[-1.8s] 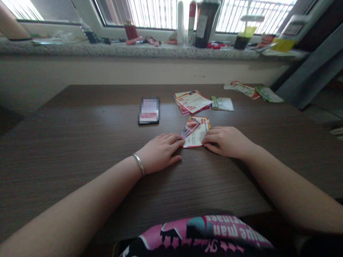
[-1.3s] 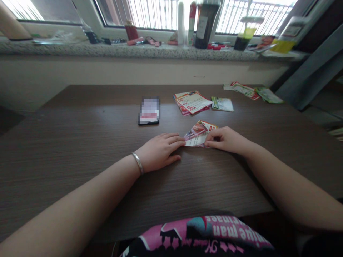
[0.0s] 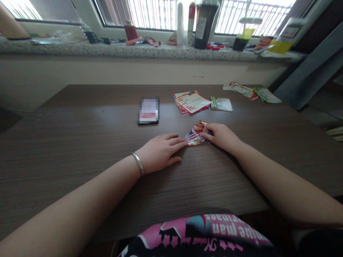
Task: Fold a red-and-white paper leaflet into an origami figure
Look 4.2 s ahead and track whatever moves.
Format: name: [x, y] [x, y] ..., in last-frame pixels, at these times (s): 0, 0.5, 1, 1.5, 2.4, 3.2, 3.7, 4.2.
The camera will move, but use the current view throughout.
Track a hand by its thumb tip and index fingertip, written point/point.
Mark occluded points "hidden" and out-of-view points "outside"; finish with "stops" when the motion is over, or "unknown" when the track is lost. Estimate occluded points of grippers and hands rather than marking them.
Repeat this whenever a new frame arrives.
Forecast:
left hand: [180, 159]/[189, 143] [181, 160]/[191, 148] [180, 160]/[192, 149] [180, 161]/[191, 148] [182, 161]/[190, 148] [179, 156]/[185, 152] [175, 153]/[180, 155] [180, 157]/[191, 148]
right hand: [201, 135]/[204, 136] [205, 137]/[209, 139] [194, 142]/[197, 142] [193, 142]/[198, 144] [192, 141]/[198, 143] [192, 142]/[198, 142] [193, 143]/[199, 143] [190, 142]/[196, 143]

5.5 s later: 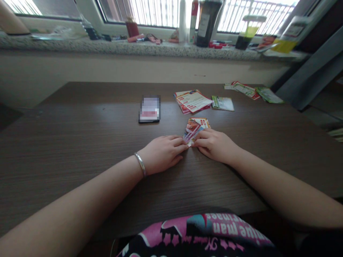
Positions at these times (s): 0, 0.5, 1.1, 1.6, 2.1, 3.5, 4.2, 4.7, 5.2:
left hand: [182, 157]/[189, 149] [180, 158]/[189, 149] [179, 156]/[186, 153] [178, 156]/[182, 155] [177, 157]/[182, 155] [183, 159]/[189, 155] [183, 159]/[188, 155] [184, 159]/[189, 155] [185, 159]/[191, 153]
right hand: [198, 147]/[193, 148] [195, 151]/[190, 149] [204, 142]/[203, 144] [211, 137]/[210, 139] [215, 135]/[214, 138] [190, 144]/[200, 117] [192, 142]/[200, 115] [189, 146]/[195, 119] [191, 143]/[199, 117]

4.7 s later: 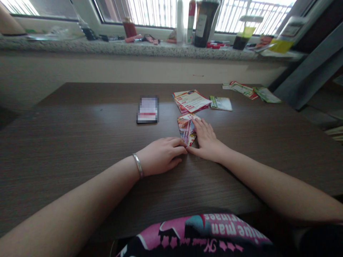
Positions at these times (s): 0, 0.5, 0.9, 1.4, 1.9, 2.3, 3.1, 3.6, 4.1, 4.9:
red-and-white paper leaflet: [188, 128] [189, 129] [190, 129] [189, 130] [189, 131] [183, 136] [183, 138] [184, 138] [184, 139] [183, 142]
left hand: [181, 160]/[186, 156] [182, 161]/[188, 154] [182, 163]/[192, 151] [181, 164]/[191, 152] [182, 171]/[190, 154] [186, 163]/[188, 163] [179, 172]/[187, 160] [183, 172]/[187, 161] [183, 159]/[185, 140] [182, 160]/[178, 134]
right hand: [187, 148]/[192, 120] [189, 144]/[196, 118] [193, 139]/[202, 115] [198, 131]/[208, 109] [203, 127]/[202, 124] [197, 132]/[196, 129] [195, 133]/[196, 123] [200, 128]/[197, 122] [191, 140]/[185, 130] [198, 129]/[194, 132]

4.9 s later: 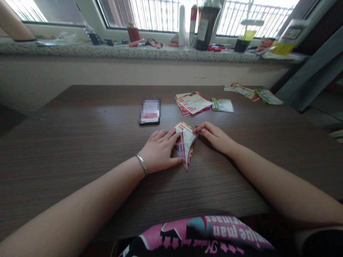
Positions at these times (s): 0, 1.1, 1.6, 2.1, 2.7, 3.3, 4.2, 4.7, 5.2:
red-and-white paper leaflet: [185, 143] [185, 147] [185, 148] [184, 148] [183, 140] [185, 134] [184, 135] stops
left hand: [185, 160]/[181, 135] [175, 146]/[178, 140] [171, 155]/[175, 148] [165, 152]/[166, 151] [164, 148]/[161, 150] [170, 141]/[162, 144] [169, 141]/[161, 139] [163, 142]/[162, 141] [169, 143]/[170, 144]
right hand: [200, 130]/[196, 133] [196, 153]/[188, 140] [200, 157]/[193, 144] [202, 152]/[198, 149] [205, 145]/[201, 147] [200, 139]/[206, 145] [199, 140]/[206, 139] [204, 142]/[207, 141] [205, 140]/[205, 140]

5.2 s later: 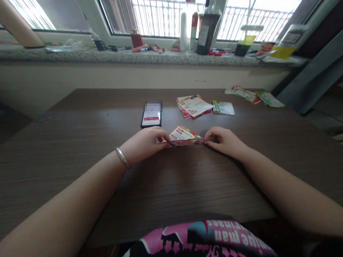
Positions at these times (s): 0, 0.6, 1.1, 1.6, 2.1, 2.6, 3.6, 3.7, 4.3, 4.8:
left hand: [170, 144]/[170, 145] [172, 154]/[175, 157] [175, 158]/[179, 154] [174, 159]/[183, 152] [178, 167]/[179, 156] [184, 159]/[178, 157] [176, 147]/[171, 153] [176, 146]/[169, 153] [172, 145]/[167, 150] [172, 144]/[168, 148]
right hand: [206, 142]/[206, 142] [201, 153]/[195, 153] [197, 155]/[194, 156] [198, 151]/[192, 151] [197, 150]/[191, 149] [195, 153]/[192, 154] [194, 152]/[191, 149] [194, 151]/[189, 150] [192, 151]/[186, 148] [193, 151]/[186, 148]

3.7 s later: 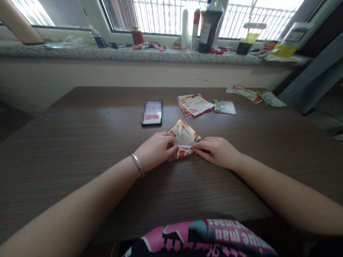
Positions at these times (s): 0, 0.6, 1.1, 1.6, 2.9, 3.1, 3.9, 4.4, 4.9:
left hand: [178, 147]/[172, 153] [175, 146]/[170, 150] [175, 144]/[171, 149] [177, 143]/[178, 143] [178, 150]/[182, 145] [177, 150]/[182, 145] [181, 151]/[185, 144] [184, 155]/[186, 145] [187, 158]/[189, 145]
right hand: [196, 152]/[192, 150] [195, 151]/[188, 149] [196, 151]/[188, 149] [197, 148]/[190, 146] [198, 147]/[193, 145] [197, 146]/[193, 145] [199, 146]/[196, 146] [200, 145]/[197, 145] [207, 144]/[204, 146]

